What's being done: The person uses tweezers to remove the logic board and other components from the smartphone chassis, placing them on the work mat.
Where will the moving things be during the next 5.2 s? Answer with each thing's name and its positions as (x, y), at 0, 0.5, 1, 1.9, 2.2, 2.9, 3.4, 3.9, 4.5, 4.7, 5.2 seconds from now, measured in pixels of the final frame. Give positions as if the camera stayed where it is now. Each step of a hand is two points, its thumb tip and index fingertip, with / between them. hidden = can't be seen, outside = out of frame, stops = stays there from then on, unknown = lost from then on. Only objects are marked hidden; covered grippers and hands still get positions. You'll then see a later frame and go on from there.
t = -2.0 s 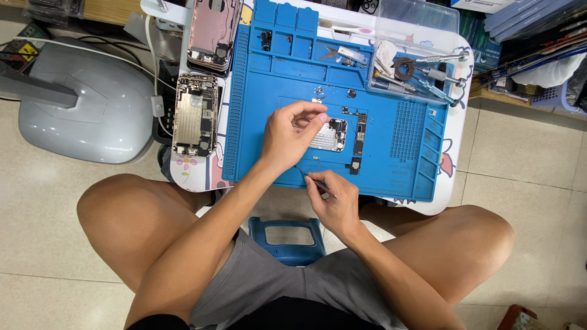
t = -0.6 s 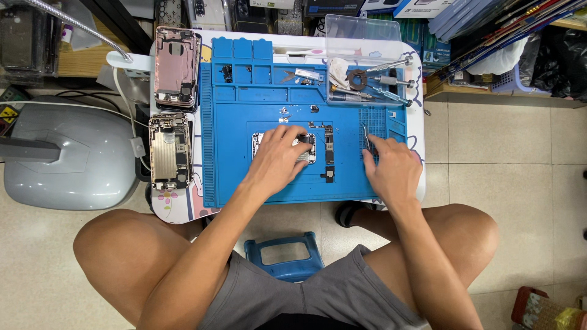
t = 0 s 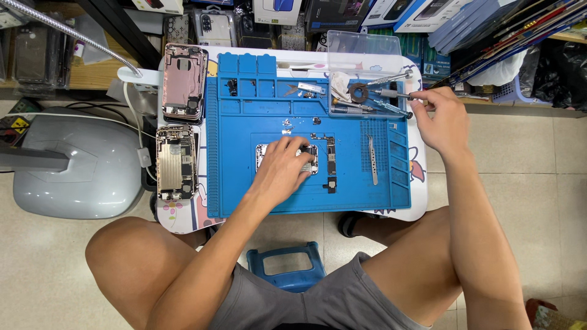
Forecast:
blue precision screwdriver: (390, 107) (387, 106) (393, 103) (330, 160) (328, 160) hidden hidden hidden hidden hidden hidden
right hand: (415, 103)/(412, 96) (402, 111)/(408, 108) (408, 109)/(408, 101) (324, 157)/(326, 155) (321, 158)/(323, 156) (320, 156)/(324, 157) (316, 156)/(314, 152) (319, 153)/(317, 146) (317, 158)/(314, 149) stops

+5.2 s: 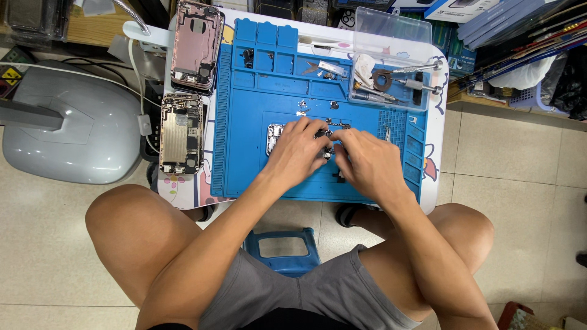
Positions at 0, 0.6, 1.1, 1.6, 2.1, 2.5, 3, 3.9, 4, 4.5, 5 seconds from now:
right hand: (336, 146)/(333, 139) (338, 146)/(336, 141) (339, 150)/(334, 142) (341, 155)/(337, 147) (339, 158)/(338, 147) (343, 156)/(341, 149) (341, 155)/(340, 149) (337, 150)/(335, 140) (337, 148)/(336, 139) (340, 151)/(338, 140) (337, 155)/(339, 140)

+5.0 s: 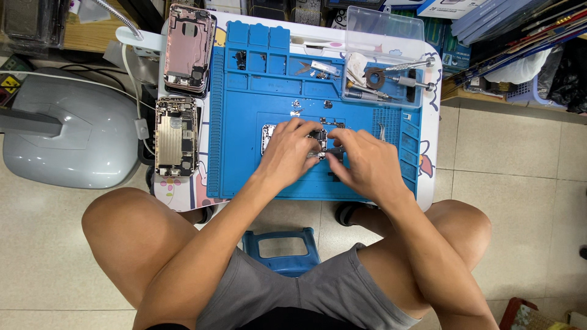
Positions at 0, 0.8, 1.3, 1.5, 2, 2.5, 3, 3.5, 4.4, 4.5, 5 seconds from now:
blue precision screwdriver: (337, 150) (347, 146) (379, 137) (382, 138) (376, 146) (376, 146) hidden hidden (361, 150) (364, 149) (348, 157)
right hand: (331, 154)/(332, 138) (335, 148)/(338, 135) (372, 133)/(377, 132) (378, 137)/(376, 131) (370, 141)/(369, 140) (368, 143)/(366, 137) (371, 144)/(362, 138) (372, 145)/(363, 140) (356, 150)/(352, 138) (353, 149)/(355, 144) (333, 155)/(336, 155)

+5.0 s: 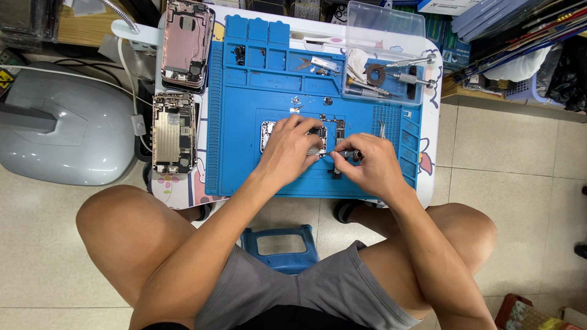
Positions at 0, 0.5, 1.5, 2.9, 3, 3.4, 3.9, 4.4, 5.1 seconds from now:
blue precision screwdriver: (348, 154) (342, 150) (323, 151) (329, 151) (331, 151) stops
right hand: (333, 152)/(336, 152) (331, 150)/(338, 144) (327, 146)/(323, 141) (330, 152)/(326, 143) (333, 149)/(331, 143) (338, 153)/(334, 147) (334, 158)/(327, 147) stops

